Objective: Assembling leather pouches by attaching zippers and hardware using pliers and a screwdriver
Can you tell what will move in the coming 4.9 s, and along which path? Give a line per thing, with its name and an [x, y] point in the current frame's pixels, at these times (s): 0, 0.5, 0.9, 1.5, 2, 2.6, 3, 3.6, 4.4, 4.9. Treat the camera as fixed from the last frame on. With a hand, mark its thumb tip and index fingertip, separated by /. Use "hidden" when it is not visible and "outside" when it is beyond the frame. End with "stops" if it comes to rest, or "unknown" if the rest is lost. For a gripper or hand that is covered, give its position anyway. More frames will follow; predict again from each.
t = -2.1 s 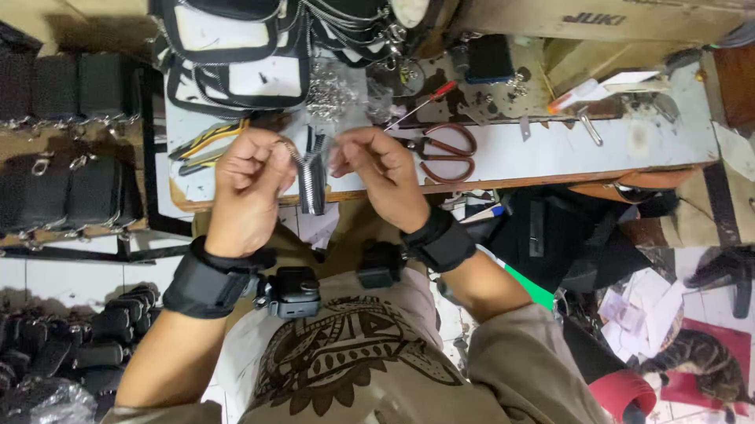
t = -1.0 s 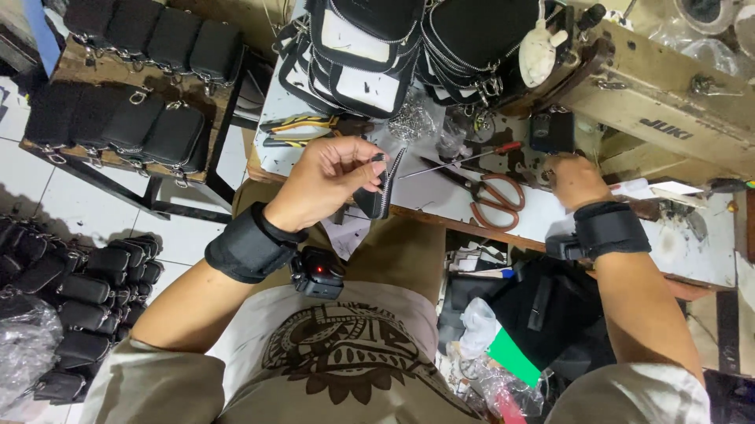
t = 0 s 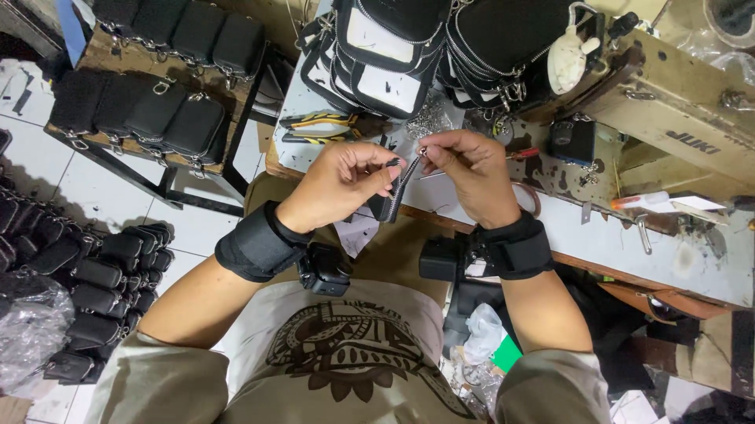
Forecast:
small metal zipper slider: [421, 151] [425, 160] [424, 162] [421, 158] [423, 165] [424, 166] [416, 168] [410, 160] [402, 179] [396, 185]
left hand: [397, 172]/[405, 162] [396, 175]/[405, 163] [396, 174]/[405, 165] [394, 176]/[403, 165] [394, 176]/[403, 165] [394, 176]/[402, 165] [391, 176]/[400, 164] [391, 171]/[398, 159] [392, 189]/[401, 187] [390, 192]/[396, 192]
right hand: [427, 149]/[424, 142] [430, 153]/[425, 148] [430, 155]/[424, 151] [426, 151]/[417, 154] [428, 150]/[420, 158] [428, 152]/[426, 163] [418, 161]/[418, 167] [411, 168]/[417, 150] [405, 184]/[403, 170] [403, 186]/[396, 176]

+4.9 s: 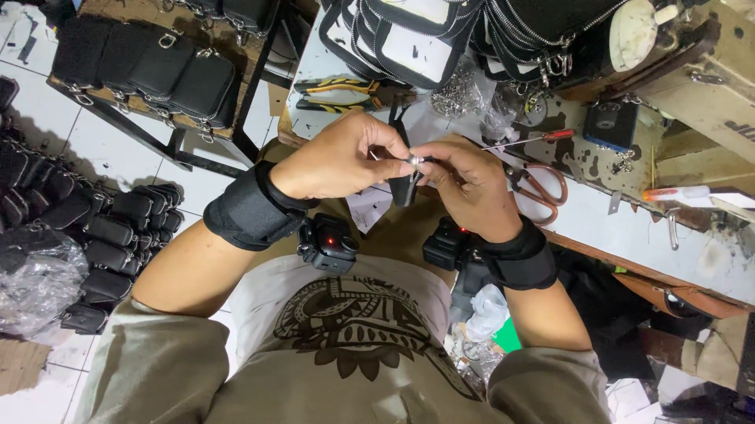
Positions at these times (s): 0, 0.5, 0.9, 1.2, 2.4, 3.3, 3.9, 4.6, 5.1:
black leather zip pouch: [403, 183] [401, 163] [397, 152] [401, 156] [399, 140] [395, 136] [397, 138] [396, 131] [388, 150]
small metal zipper slider: [415, 160] [403, 138] [396, 150] [397, 148] [399, 149] [404, 159] [401, 146] [401, 149] [395, 123]
left hand: [408, 168]/[415, 169] [397, 145]/[401, 145] [404, 132]/[404, 142] [403, 128]/[402, 140] [394, 120]/[395, 153] [409, 139]/[405, 157] [386, 117]/[397, 152] [400, 161]/[404, 149] [394, 132]/[402, 130]
right hand: [423, 163]/[416, 151] [402, 172]/[433, 140] [391, 159]/[408, 147] [395, 156]/[407, 146] [401, 155]/[411, 147] [405, 161]/[410, 154] [403, 159]/[411, 144] [407, 156]/[410, 144] [386, 174]/[410, 142]

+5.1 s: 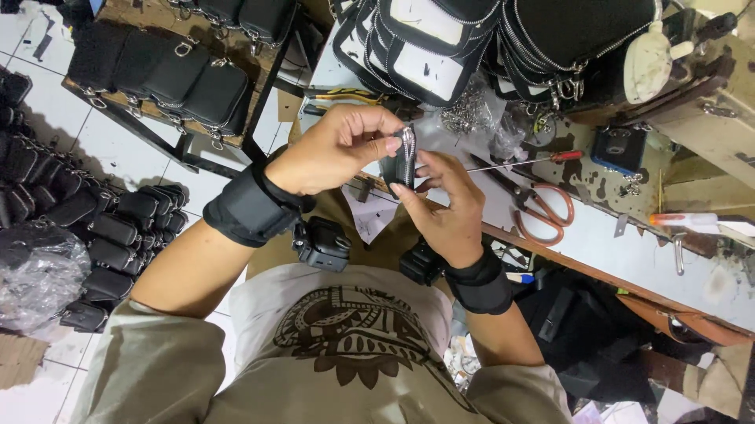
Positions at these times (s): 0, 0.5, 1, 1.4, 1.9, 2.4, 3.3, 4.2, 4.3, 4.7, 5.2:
black leather zip pouch: [399, 160] [399, 149] [396, 166] [399, 177] [398, 180] [402, 182] [402, 180] [399, 178] [397, 176] [401, 153] [404, 152]
small metal zipper slider: [407, 134] [408, 140] [409, 146] [417, 160] [415, 160] [409, 157] [409, 155] [405, 144] stops
left hand: [405, 143]/[414, 142] [414, 156]/[399, 146] [410, 159]/[408, 151] [414, 170]/[417, 164] [413, 167]/[414, 160] [407, 170]/[408, 163] [416, 180]/[402, 173] [413, 167]/[409, 174] [410, 168]/[400, 173] [406, 152]/[404, 154] [395, 130]/[400, 149]
right hand: [396, 184]/[421, 153] [394, 173]/[412, 154] [422, 159]/[430, 136] [413, 164]/[419, 153] [414, 169]/[420, 158] [409, 165]/[412, 151] [412, 159]/[415, 148] [415, 159]/[416, 153] [410, 164]/[410, 155] [394, 170]/[420, 143] [400, 165]/[414, 150]

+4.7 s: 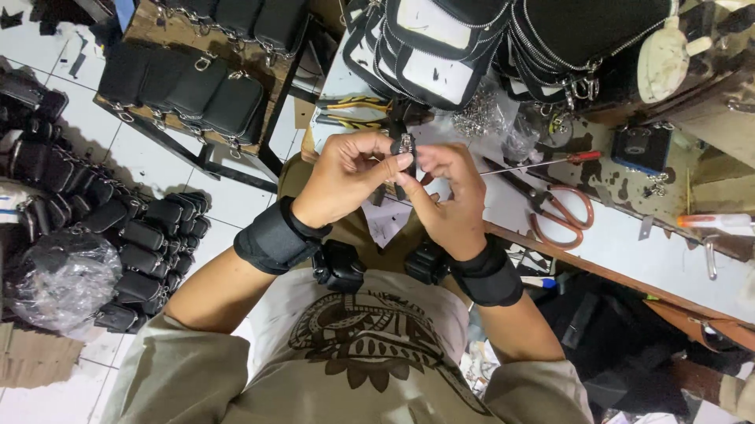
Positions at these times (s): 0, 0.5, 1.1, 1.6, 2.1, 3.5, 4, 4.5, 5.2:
black leather zip pouch: [403, 157] [406, 156] [408, 159] [407, 152] [405, 154] [395, 174] [394, 174] [401, 185] [405, 186]
small metal zipper slider: [405, 143] [403, 148] [401, 158] [401, 158] [399, 158] [408, 148] [408, 150] [414, 160] [422, 162]
red-handled screwdriver: [538, 165] [538, 165] [538, 165] [538, 165] [538, 165] [556, 179] [553, 170] [542, 177] [542, 182]
left hand: [408, 155]/[407, 157] [397, 134]/[403, 153] [400, 142]/[402, 159] [394, 133]/[395, 159] [400, 140]/[400, 162] [420, 132]/[400, 148] [413, 137]/[410, 146] [421, 143]/[414, 151] [409, 148]/[410, 167]
right hand: [398, 174]/[422, 146] [403, 169]/[416, 154] [396, 169]/[414, 156] [405, 165]/[413, 156] [399, 167]/[412, 158] [497, 158]/[468, 150] [463, 151]/[447, 155] [421, 166]/[455, 177] [421, 172]/[460, 183]

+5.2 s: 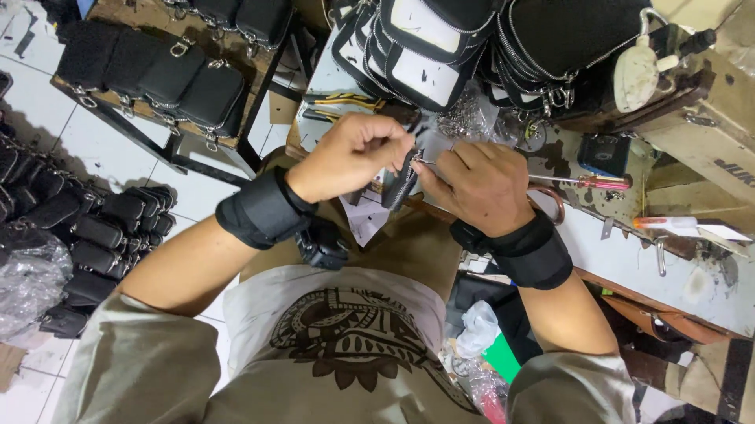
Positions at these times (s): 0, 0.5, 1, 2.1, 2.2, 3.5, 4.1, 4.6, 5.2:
black leather zip pouch: [401, 180] [403, 180] [406, 165] [407, 171] [407, 171] [407, 174] [408, 172] [414, 165] [439, 162]
red-handled screwdriver: [533, 177] [534, 176] [536, 176] [537, 170] [537, 169] [536, 173] [527, 174] [536, 175] [552, 190]
yellow and black pliers: [342, 106] [342, 106] [365, 111] [370, 145] [372, 145] [374, 153] [380, 148] [376, 125] [366, 125]
left hand: [406, 143]/[407, 161] [417, 152]/[420, 161] [359, 147]/[354, 109] [353, 146]/[332, 150] [357, 148]/[334, 152] [332, 165]/[343, 144] [332, 158]/[351, 142] [338, 151]/[341, 149] [352, 146]/[346, 117]
right hand: [416, 166]/[453, 179] [420, 171]/[456, 182] [418, 165]/[464, 186] [421, 170]/[457, 179] [421, 169]/[456, 179] [418, 173]/[455, 179] [416, 176]/[450, 180] [428, 168]/[460, 179] [459, 156]/[487, 179]

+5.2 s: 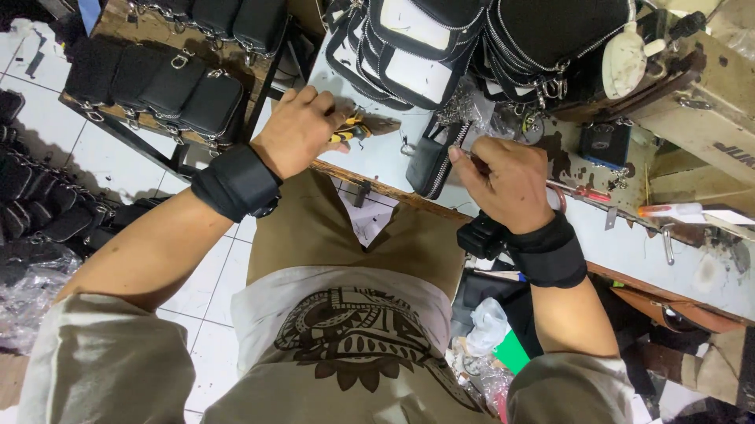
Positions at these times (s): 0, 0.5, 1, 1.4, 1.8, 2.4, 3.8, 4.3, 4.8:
black leather zip pouch: [433, 160] [430, 160] [481, 149] [451, 159] [414, 172] [413, 165] [400, 168] [401, 175] [372, 163]
small metal zipper slider: hidden hidden hidden hidden hidden [414, 192] [405, 199] [401, 211] [378, 181]
red-handled screwdriver: [547, 183] [546, 185] [597, 221] [649, 241] [537, 183] [515, 198] [516, 202] [515, 207] [508, 176]
yellow and black pliers: [354, 127] [349, 131] [335, 131] [323, 132] stops
left hand: [348, 149]/[341, 120] [359, 157]/[344, 117] [436, 76]/[430, 45] [430, 38]/[406, 22] [465, 126]/[411, 135] [431, 119]/[418, 138] [400, 203]/[417, 150] [403, 223]/[422, 168] [373, 215]/[380, 154]
right hand: [453, 153]/[482, 174] [448, 153]/[477, 174] [511, 156]/[528, 173] [556, 173]/[570, 190] [434, 161]/[465, 176] [407, 195]/[441, 204] [409, 183]/[446, 204] [411, 196]/[448, 214] [447, 172]/[447, 179]

